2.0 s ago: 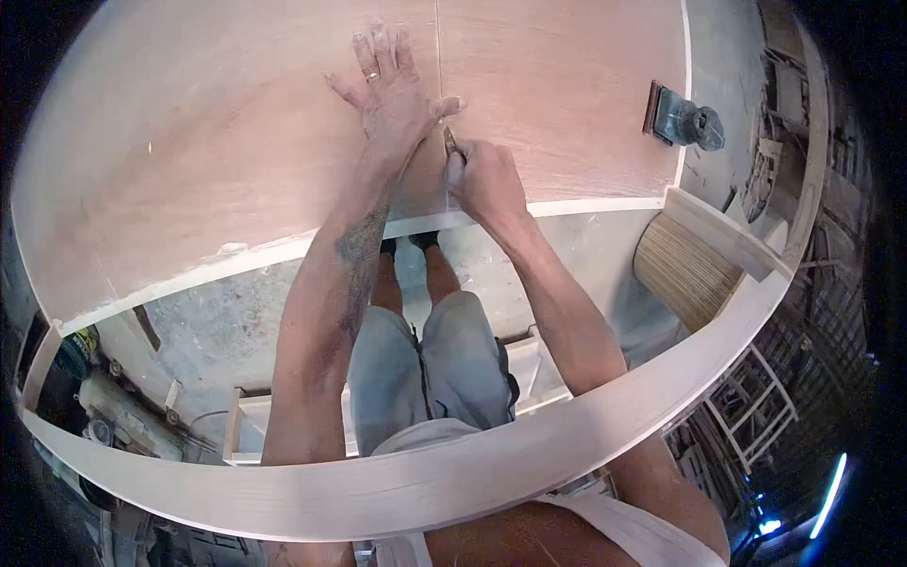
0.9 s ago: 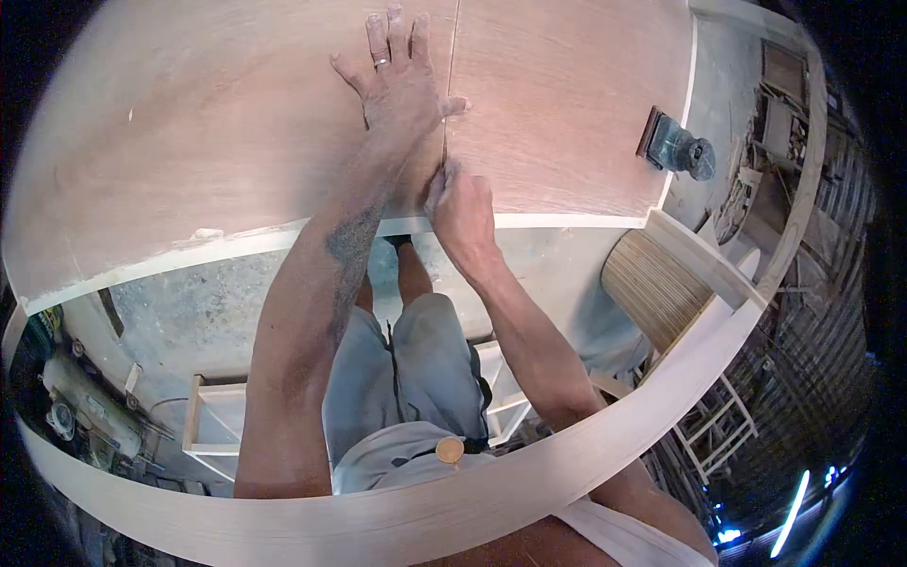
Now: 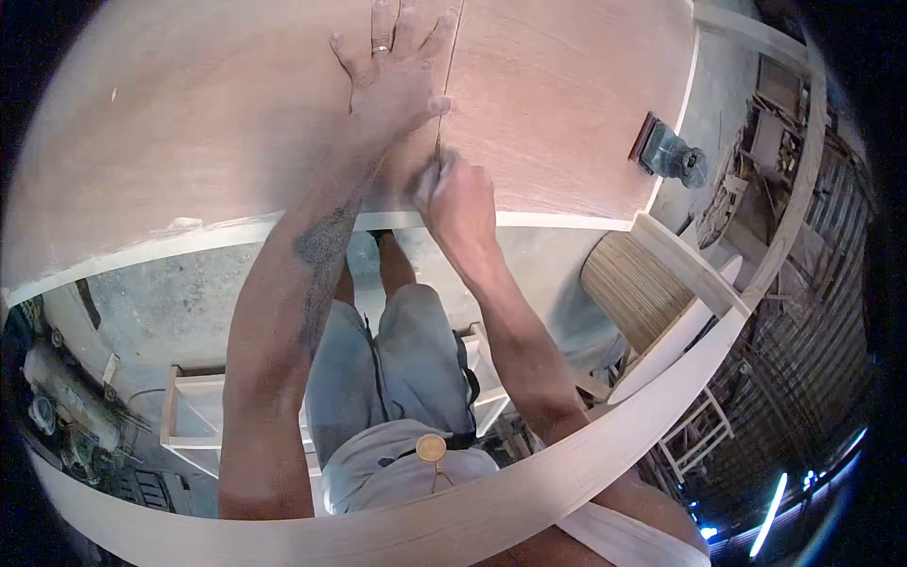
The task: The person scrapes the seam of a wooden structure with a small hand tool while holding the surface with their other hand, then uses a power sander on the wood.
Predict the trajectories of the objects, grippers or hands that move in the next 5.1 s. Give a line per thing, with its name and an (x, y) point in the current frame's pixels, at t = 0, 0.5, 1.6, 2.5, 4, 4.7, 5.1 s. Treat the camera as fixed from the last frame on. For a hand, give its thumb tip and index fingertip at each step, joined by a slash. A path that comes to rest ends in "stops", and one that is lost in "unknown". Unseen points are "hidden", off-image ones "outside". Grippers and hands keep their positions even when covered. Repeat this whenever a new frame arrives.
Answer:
small flat metal scraper blade: (438, 156) (446, 152) (442, 176) (438, 158) (443, 179) (436, 178) (435, 180)
right hand: (434, 163)/(438, 173) (448, 167)/(445, 174) (444, 191)/(446, 203) (436, 174)/(434, 178) (446, 196)/(443, 203) (431, 194)/(431, 194) (436, 197)/(437, 200)

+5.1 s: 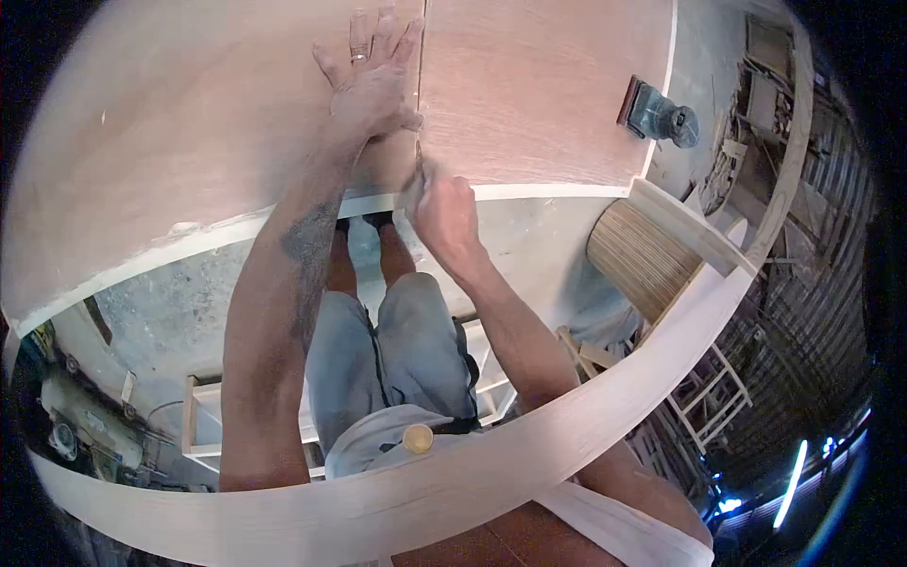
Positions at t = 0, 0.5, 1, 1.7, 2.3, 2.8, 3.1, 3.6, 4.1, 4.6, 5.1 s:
small flat metal scraper blade: (419, 159) (439, 187) (472, 161) (435, 149) (454, 148) (485, 219) (466, 190) (430, 130) (429, 129) (428, 138) (435, 148)
left hand: (414, 118)/(416, 24) (423, 102)/(423, 35) (408, 200)/(429, 156) (435, 98)/(407, 13) (424, 88)/(413, 18) (412, 81)/(419, 28) (411, 83)/(422, 32) (408, 82)/(425, 33) (414, 83)/(425, 29) (403, 73)/(426, 26) (403, 69)/(423, 27)
right hand: (421, 175)/(423, 178) (435, 207)/(439, 214) (470, 179)/(472, 189) (431, 178)/(436, 181) (456, 169)/(455, 176) (484, 229)/(476, 244) (472, 206)/(472, 208) (442, 137)/(451, 144) (446, 152)/(443, 146) (435, 166)/(437, 160) (437, 172)/(445, 174)

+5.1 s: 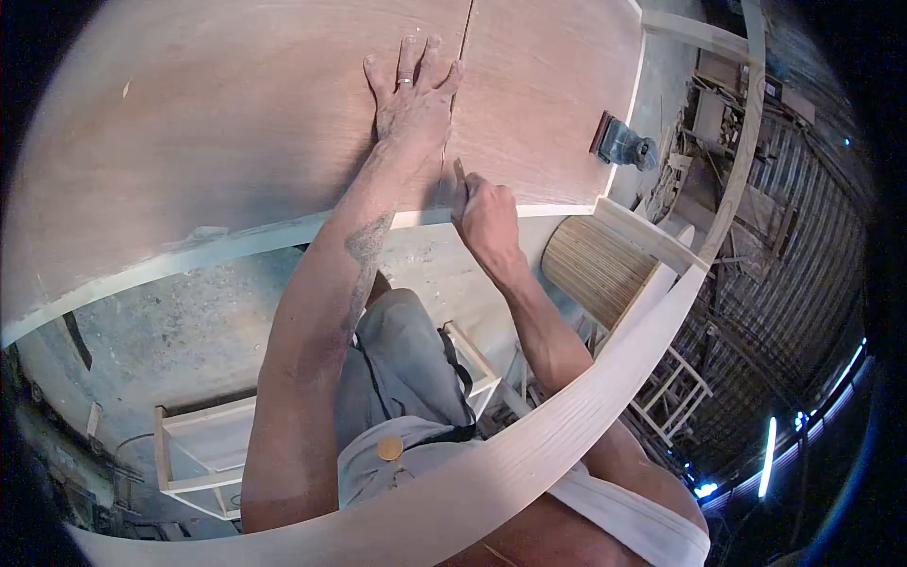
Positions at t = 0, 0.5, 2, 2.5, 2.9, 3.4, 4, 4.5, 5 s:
small flat metal scraper blade: (459, 173) (450, 171) (446, 197) (442, 196) (442, 196) (494, 185) (496, 213) (492, 213) (464, 180)
left hand: (437, 99)/(458, 64) (436, 103)/(458, 64) (439, 110)/(458, 65) (437, 108)/(459, 63) (439, 113)/(462, 65) (433, 149)/(451, 114) (449, 188)/(460, 153) (447, 124)/(458, 81) (455, 116)/(442, 35)
right hand: (461, 194)/(466, 195) (455, 187)/(461, 194) (446, 215)/(452, 220) (442, 212)/(446, 214) (444, 217)/(446, 215) (492, 196)/(481, 211) (495, 225)/(487, 238) (495, 227)/(488, 235) (469, 192)/(462, 192)

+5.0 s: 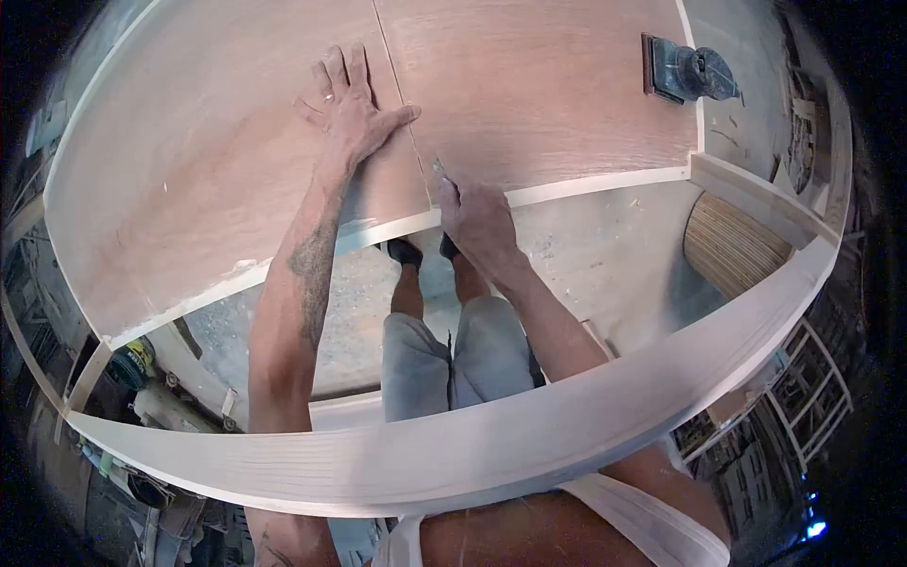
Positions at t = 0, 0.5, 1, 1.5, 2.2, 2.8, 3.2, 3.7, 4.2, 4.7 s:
small flat metal scraper blade: (441, 172) (430, 168) (425, 172) (427, 177) (425, 174) (427, 181) (430, 189) (432, 184) (427, 178) (423, 173)
right hand: (444, 185)/(450, 185) (436, 186)/(443, 188) (431, 197)/(435, 200) (429, 208)/(436, 201) (429, 194)/(438, 201) (430, 208)/(432, 207) (436, 228)/(431, 204) (434, 202)/(441, 209) (433, 190)/(436, 197) (428, 189)/(433, 193)

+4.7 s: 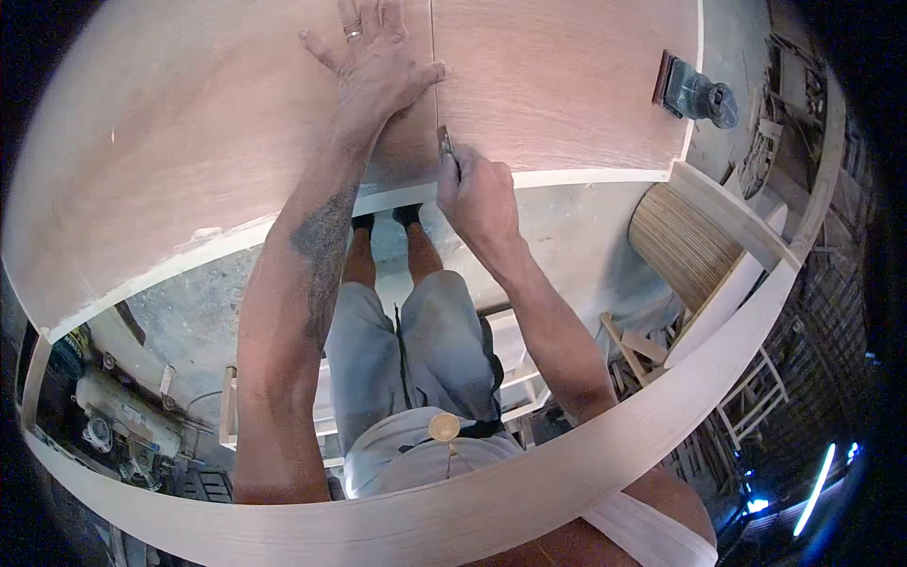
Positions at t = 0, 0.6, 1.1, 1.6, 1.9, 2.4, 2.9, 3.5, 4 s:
small flat metal scraper blade: (445, 142) (443, 143) (443, 155) (441, 157) (442, 167) (452, 180) (493, 195) (496, 206) (535, 154)
left hand: (436, 70)/outside (437, 70)/outside (438, 71)/outside (439, 67)/outside (440, 69)/outside (433, 66)/outside (438, 160)/(424, 87) (446, 257)/(449, 226) (429, 248)/(430, 231)
right hand: (449, 160)/(450, 165) (444, 157)/(447, 165) (443, 168)/(446, 176) (444, 172)/(446, 171) (445, 188)/(446, 186) (457, 201)/(464, 208) (496, 214)/(492, 224) (503, 226)/(498, 229) (538, 170)/(528, 179)

